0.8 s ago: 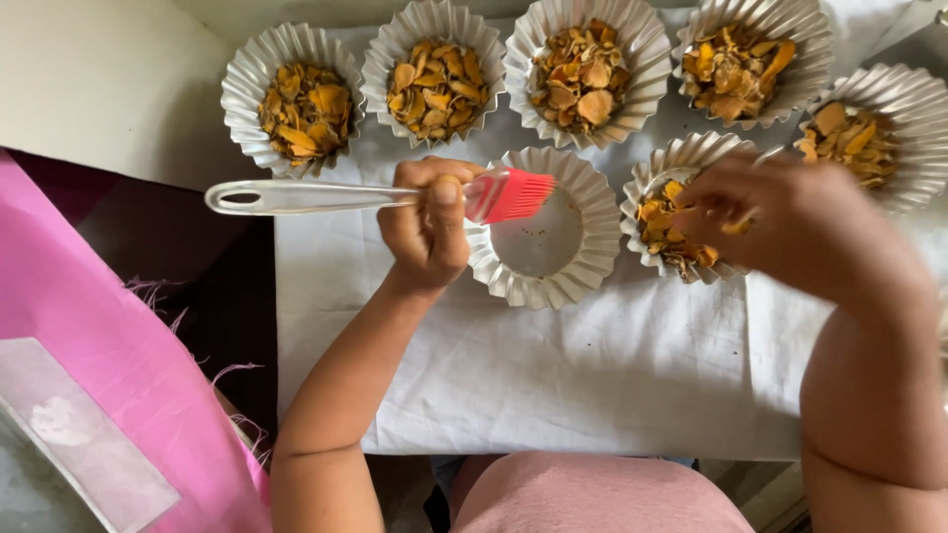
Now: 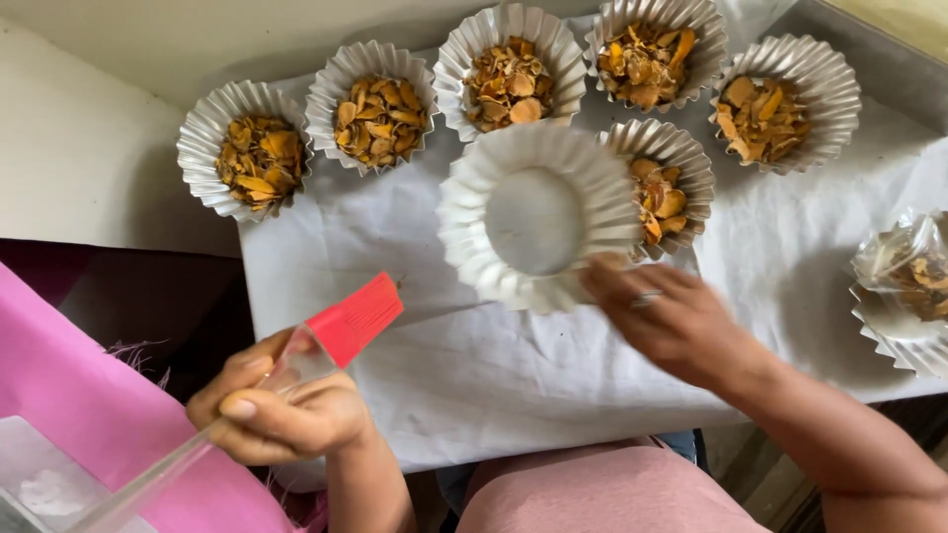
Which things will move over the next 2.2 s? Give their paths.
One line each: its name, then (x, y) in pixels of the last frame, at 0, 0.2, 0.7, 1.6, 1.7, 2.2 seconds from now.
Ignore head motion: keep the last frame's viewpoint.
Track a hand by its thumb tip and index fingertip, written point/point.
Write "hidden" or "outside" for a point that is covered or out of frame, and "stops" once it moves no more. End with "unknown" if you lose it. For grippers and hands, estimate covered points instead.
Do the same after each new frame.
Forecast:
red silicone brush with clear handle: (252, 403) (261, 387) (274, 380) (310, 354) (328, 337) (366, 294)
empty fluted metal mold: (538, 218) (749, 202) (617, 224) (424, 256) (415, 246) (419, 243)
left hand: (229, 403)/(257, 370) (250, 390)/(275, 361) (290, 359)/(311, 338) (336, 314)/(319, 271) (344, 300)/(330, 263) (372, 280)/(377, 251)
right hand: (604, 296)/(596, 291) (782, 302)/(762, 296) unknown

